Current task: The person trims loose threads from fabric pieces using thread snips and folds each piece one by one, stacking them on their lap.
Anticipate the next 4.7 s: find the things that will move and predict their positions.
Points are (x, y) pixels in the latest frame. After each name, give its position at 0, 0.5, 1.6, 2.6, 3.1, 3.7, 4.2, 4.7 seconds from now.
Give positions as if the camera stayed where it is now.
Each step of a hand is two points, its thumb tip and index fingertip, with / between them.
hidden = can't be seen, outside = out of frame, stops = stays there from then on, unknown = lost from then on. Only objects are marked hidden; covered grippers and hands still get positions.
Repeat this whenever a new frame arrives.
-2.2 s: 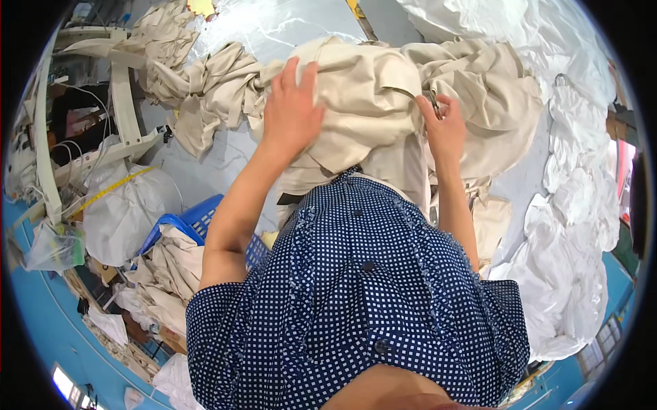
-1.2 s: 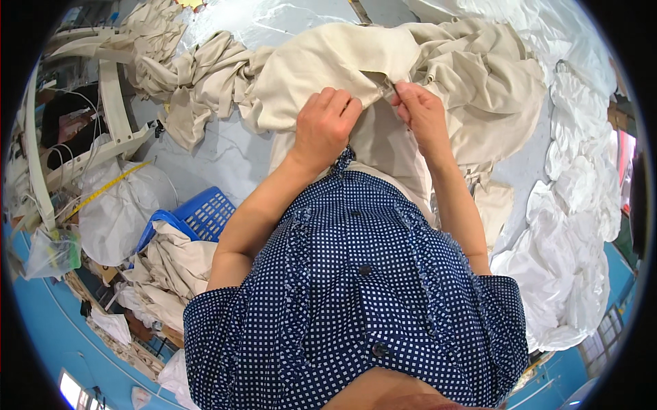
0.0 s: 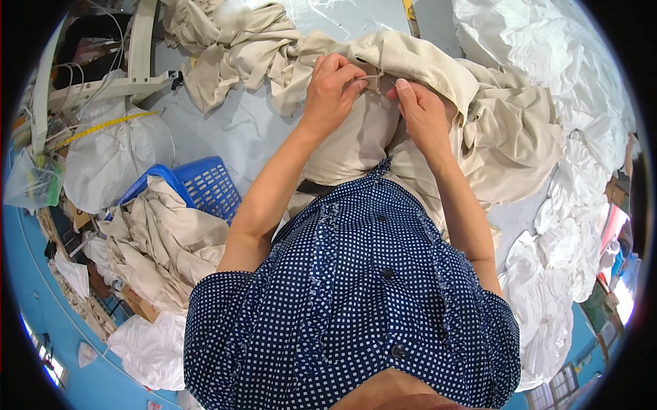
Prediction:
black thread snips: (388, 90) (414, 89) (348, 132) (538, 122) (534, 130) (527, 144) (475, 157) (483, 149)
beige fabric piece: hidden hidden hidden (511, 118) (493, 101) (449, 66) (423, 90) (423, 91)
left hand: (363, 83)/(362, 73) (348, 93)/(346, 90) (475, 266)/(480, 262) (393, 161)/(400, 152) (531, 72)/(545, 46) (375, 104)/(390, 85) (426, 144)/(428, 140) (416, 149)/(424, 145)
right hand: (400, 80)/(393, 96) (413, 81)/(398, 97) (353, 152)/(347, 147) (537, 122)/(538, 113) unknown

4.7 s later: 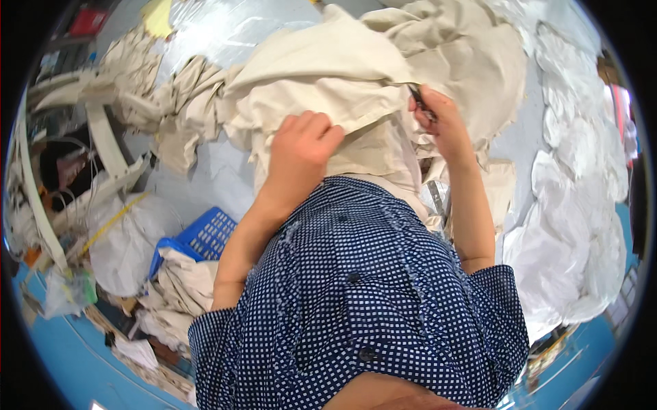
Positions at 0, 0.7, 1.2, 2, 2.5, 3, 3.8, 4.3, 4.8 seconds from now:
black thread snips: (420, 101) (292, 119) (402, 83) (453, 63) (601, 122) (535, 99) (444, 88) (491, 84) (419, 98)
beige fabric piece: (323, 77) (307, 73) (310, 67) (341, 74) (341, 74) hidden hidden hidden hidden
beige fabric piece: hidden hidden hidden (476, 89) (547, 100) (357, 84) (235, 69) (334, 83) (520, 18)
left hand: (336, 141)/(341, 134) (355, 154)/(354, 149) (266, 109)/(276, 92) (353, 124)/(354, 117) (506, 116)/(512, 84) outside outside (232, 117)/(235, 114) (286, 82)/(289, 74)
right hand: (422, 90)/(413, 112) (283, 117)/(308, 112) (398, 97)/(389, 59) (459, 68)/(454, 53) (594, 118)/(595, 96) unknown

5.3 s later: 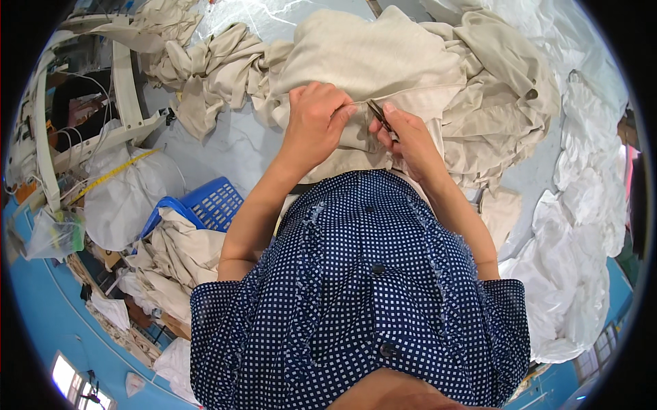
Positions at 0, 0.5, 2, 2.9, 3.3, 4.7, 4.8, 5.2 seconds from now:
black thread snips: (382, 119) (374, 121) (276, 107) (545, 0) (468, 70) hidden hidden (488, 50)
beige fabric piece: (508, 72) (508, 72) (508, 72) (508, 72) (508, 72) (529, 30) (484, 5) (379, 54)
beige fabric piece: (364, 67) (348, 66) (317, 107) outside (365, 64) (438, 106) (438, 106) hidden
left hand: (352, 110)/(348, 110) (350, 118)/(344, 117) (290, 129)/(287, 135) (106, 40)/(116, 16) (319, 168)/(322, 193) (528, 1)/(527, 7) outside (386, 96)/(382, 95)
right hand: (387, 104)/(374, 132) (380, 103)/(373, 131) (267, 102)/(294, 103) outside (465, 81)/(453, 64) unknown

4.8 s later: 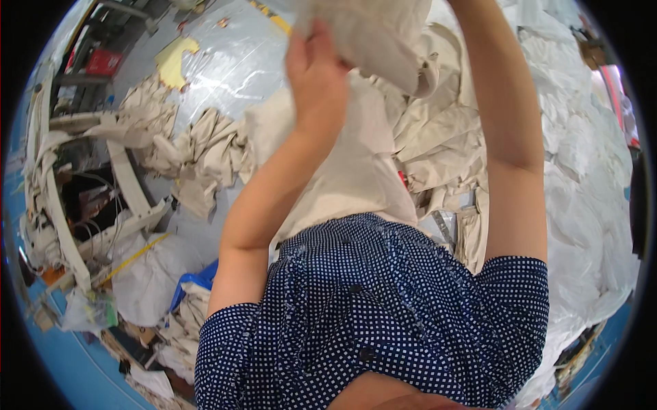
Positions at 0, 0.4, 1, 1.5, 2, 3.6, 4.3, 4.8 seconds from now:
black thread snips: hidden (390, 82) (383, 179) (380, 175) (272, 130) hidden (403, 123) (515, 48)
beige fabric piece: (375, 36) (308, 123) (325, 126) (320, 127) (303, 131) (373, 55) (315, 143) (319, 113)
beige fabric piece: hidden hidden hidden hidden hidden hidden (438, 76) (458, 73)
left hand: (329, 29)/(346, 28) (317, 164)/(316, 163) (356, 180)/(355, 176) (355, 181)/(354, 177) (322, 175)/(311, 174) (197, 50)/(209, 49) (284, 188)/(279, 169) (423, 127)/(415, 96)

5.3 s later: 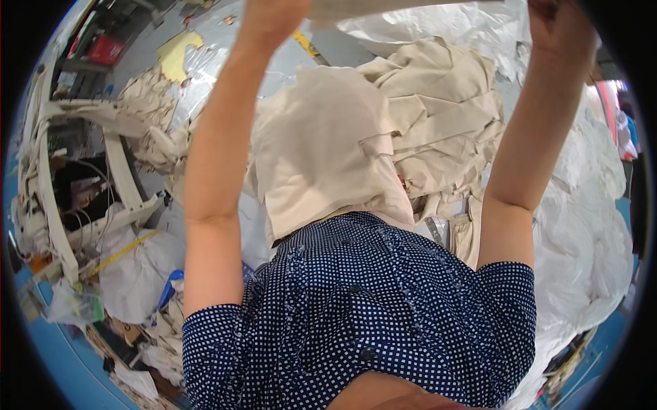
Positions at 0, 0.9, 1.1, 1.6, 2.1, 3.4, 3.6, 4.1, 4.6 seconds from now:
black thread snips: (473, 96) (394, 175) (387, 171) (386, 155) (273, 159) (406, 90) (406, 94) (489, 110) (556, 61)
beige fabric piece: (390, 6) (319, 123) (324, 125) (310, 133) (301, 120) (325, 127) (324, 130) (321, 141) (321, 141)
beige fabric piece: hidden hidden hidden hidden hidden hidden hidden (447, 136) (482, 50)
left hand: outside (345, 173)/(348, 167) (345, 179)/(351, 172) (338, 187)/(346, 179) (352, 192)/(355, 185) (315, 196)/(311, 191) (318, 208)/(313, 204) (368, 144)/(365, 134) (401, 22)/(404, 11)

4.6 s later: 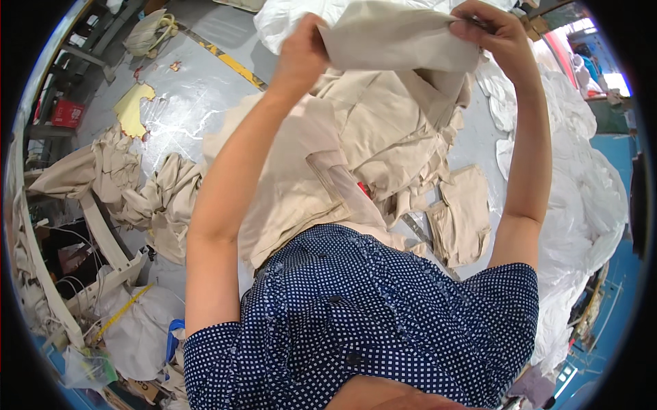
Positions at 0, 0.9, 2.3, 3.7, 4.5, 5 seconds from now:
black thread snips: (476, 24) (160, 50) (299, 95) (266, 97) (234, 154) (220, 185)
beige fabric piece: (400, 41) (156, 114) (270, 153) (271, 160) (265, 184) (254, 194)
left hand: (320, 38)/(320, 27) (110, 66)/(116, 46) (244, 130)/(239, 125) (247, 105)/(244, 107) (216, 183)/(223, 178) (213, 201)/(209, 201)
right hand: (459, 28)/(455, 17) (139, 66)/(140, 36) (295, 87)/(294, 102) (264, 100)/(275, 95) (202, 158)/(209, 147) (211, 184)/(233, 186)

